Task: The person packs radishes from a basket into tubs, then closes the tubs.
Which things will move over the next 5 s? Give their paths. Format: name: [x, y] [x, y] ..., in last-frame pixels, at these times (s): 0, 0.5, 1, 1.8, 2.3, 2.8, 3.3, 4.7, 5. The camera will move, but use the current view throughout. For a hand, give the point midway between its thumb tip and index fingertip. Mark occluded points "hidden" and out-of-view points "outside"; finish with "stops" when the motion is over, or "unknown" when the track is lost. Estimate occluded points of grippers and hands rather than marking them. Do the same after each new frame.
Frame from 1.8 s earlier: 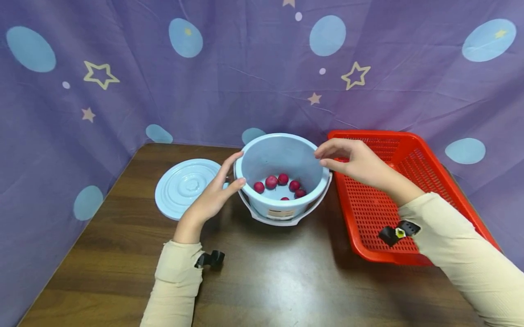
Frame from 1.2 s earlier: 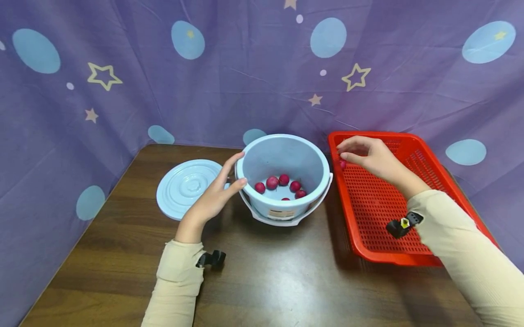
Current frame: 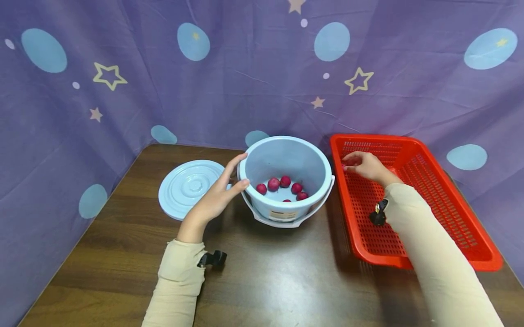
red radish: [346, 168] [348, 165] [350, 164] [354, 162] [352, 161] [343, 162] [323, 163] [280, 196] hidden
right hand: [338, 165] [335, 168] [337, 169] [347, 163] [346, 162] [337, 164] [318, 165] [299, 179] [283, 181]

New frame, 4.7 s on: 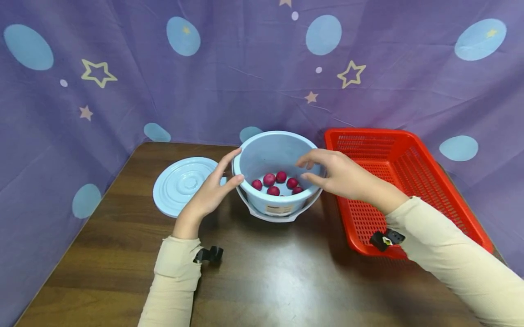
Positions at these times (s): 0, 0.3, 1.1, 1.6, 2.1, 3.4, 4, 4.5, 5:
light blue round lid: [188, 184] [188, 184] [188, 184] [188, 184] [188, 184] [186, 186] [184, 181] [172, 175] [170, 182]
left hand: [236, 162] [232, 161] [178, 168] [152, 172] [153, 179] [152, 192] [150, 187] [133, 184] [125, 194]
right hand: [293, 174] [277, 176] [206, 205] [196, 198] [206, 192] [206, 194] [205, 191] [200, 189] [201, 197]

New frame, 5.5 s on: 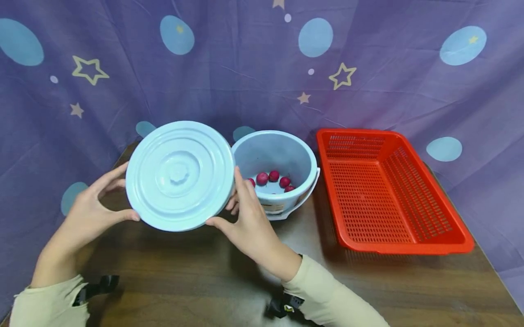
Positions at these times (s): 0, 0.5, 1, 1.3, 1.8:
light blue round lid: [180, 175] [219, 170] [258, 163] [270, 158] [274, 162]
left hand: [132, 190] [166, 183] [205, 172] [221, 164] [227, 162]
right hand: [216, 195] [257, 191] [292, 182] [301, 175] [303, 178]

